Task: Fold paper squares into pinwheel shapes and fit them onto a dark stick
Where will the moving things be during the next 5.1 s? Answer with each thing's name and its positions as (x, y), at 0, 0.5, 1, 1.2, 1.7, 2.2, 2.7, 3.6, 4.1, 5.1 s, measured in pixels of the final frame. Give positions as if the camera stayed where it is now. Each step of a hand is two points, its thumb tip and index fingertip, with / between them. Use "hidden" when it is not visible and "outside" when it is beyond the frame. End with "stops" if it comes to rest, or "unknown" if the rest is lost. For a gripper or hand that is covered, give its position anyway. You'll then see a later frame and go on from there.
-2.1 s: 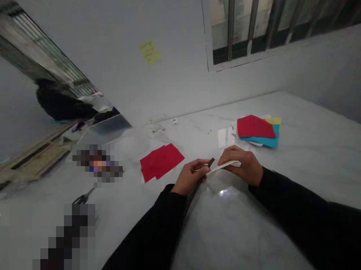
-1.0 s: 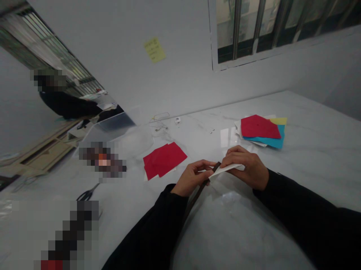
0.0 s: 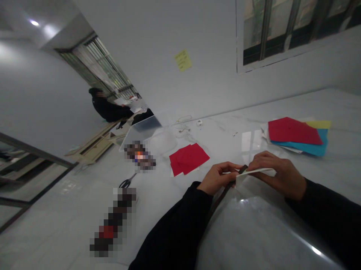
white paper pinwheel: (256, 173) (257, 172) (250, 167) (250, 167) (251, 167) (251, 166) (250, 167) (252, 169) (254, 168) (251, 169)
dark stick: (219, 200) (220, 202) (218, 206) (217, 206) (217, 218) (216, 219) (217, 197) (219, 192) (220, 193) (217, 202)
left hand: (241, 176)/(243, 170) (242, 178)/(245, 169) (240, 180)/(244, 168) (240, 181)/(244, 167) (240, 182)/(245, 168) (239, 182)/(244, 168) (235, 173)/(237, 164) (237, 175)/(239, 166) (238, 177)/(240, 168) (238, 183)/(241, 175)
right hand: (251, 173)/(248, 173) (252, 175)/(249, 173) (250, 171)/(249, 170) (249, 170)/(248, 170) (249, 169)/(247, 167) (249, 170)/(248, 168) (250, 170)/(249, 169) (253, 166)/(248, 166) (252, 167)/(248, 166) (250, 170)/(247, 169)

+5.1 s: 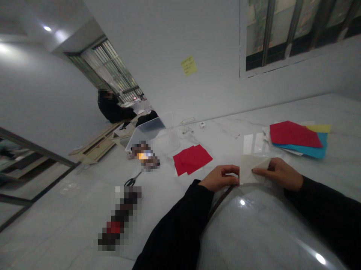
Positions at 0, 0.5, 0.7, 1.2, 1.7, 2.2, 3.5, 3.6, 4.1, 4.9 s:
white paper pinwheel: (253, 170) (255, 158) (234, 142) (237, 143) (248, 155) (246, 154) (244, 151) (243, 151) (243, 149) (244, 152)
dark stick: (221, 200) (224, 208) (223, 197) (224, 195) (225, 205) (225, 207) (228, 206) (228, 206) (230, 207) (227, 205)
left hand: (241, 182)/(244, 175) (243, 178)/(243, 173) (231, 162)/(230, 158) (232, 163)/(231, 158) (239, 175)/(239, 169) (239, 174)/(239, 168) stops
right hand: (253, 169)/(249, 169) (255, 159)/(253, 159) (257, 149)/(256, 144) (247, 163)/(252, 176) (258, 155)/(257, 147) (255, 161)/(253, 160) (255, 159)/(259, 177) (256, 158)/(261, 172) (261, 153)/(265, 168) (256, 158)/(253, 159)

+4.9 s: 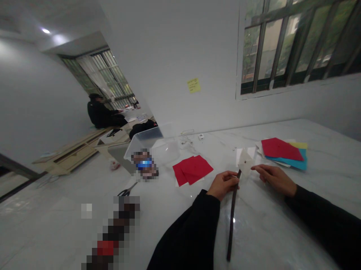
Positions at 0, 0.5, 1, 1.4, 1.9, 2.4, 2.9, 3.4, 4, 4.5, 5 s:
dark stick: (232, 214) (228, 211) (228, 209) stops
left hand: (242, 181)/(238, 177) (243, 183)/(239, 178) (240, 179)/(237, 176) (242, 182)/(239, 178) (239, 179)/(237, 175) (239, 178)/(236, 175) (239, 176)/(236, 172) (241, 179)/(238, 176) (238, 175)/(235, 171) stops
right hand: (256, 167)/(252, 170) (257, 167)/(254, 164) (254, 170)/(264, 185) (257, 167)/(255, 162) (256, 167)/(251, 172) (254, 170)/(248, 174) (257, 164)/(257, 155) (256, 167)/(255, 160) (255, 170)/(255, 174) (253, 173)/(256, 187) (256, 168)/(256, 160)

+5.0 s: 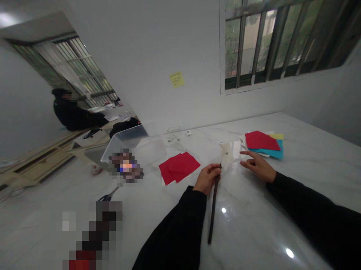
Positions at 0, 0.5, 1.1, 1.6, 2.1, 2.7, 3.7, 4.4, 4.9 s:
right hand: (240, 162)/(239, 154) (238, 167)/(243, 177) (239, 166)/(236, 164) (242, 160)/(241, 153) unknown

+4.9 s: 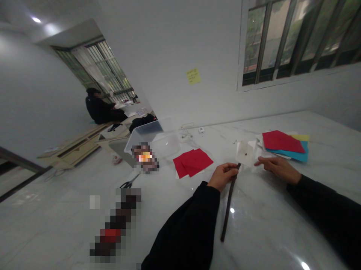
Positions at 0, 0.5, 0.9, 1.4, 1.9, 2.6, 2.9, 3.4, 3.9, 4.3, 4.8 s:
right hand: (258, 159)/(259, 169) (258, 159)/(261, 169) (259, 158)/(257, 161) (259, 158)/(257, 164) (257, 159)/(261, 171) (262, 156)/(260, 151) (259, 158)/(258, 162) (261, 155)/(257, 153) (259, 158)/(256, 168) (263, 155)/(257, 164) (260, 157)/(262, 169)

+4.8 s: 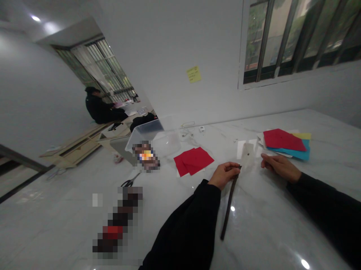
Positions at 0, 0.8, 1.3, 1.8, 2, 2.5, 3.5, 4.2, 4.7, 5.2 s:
white paper pinwheel: (248, 154) (247, 153) (247, 153) (247, 153) (247, 153) (247, 153) (234, 143) (228, 151) (221, 152) (224, 157)
dark stick: (230, 201) (231, 201) (231, 201) (231, 201) (231, 201) (231, 201) (222, 189) (242, 211) (239, 209) (232, 210)
left hand: (243, 171)/(240, 167) (242, 171)/(240, 167) (242, 171)/(240, 167) (242, 171)/(239, 167) (242, 171)/(239, 167) (242, 171)/(240, 167) (229, 160)/(227, 157) (226, 159)/(228, 159) (221, 153)/(221, 152) (225, 156)/(225, 154)

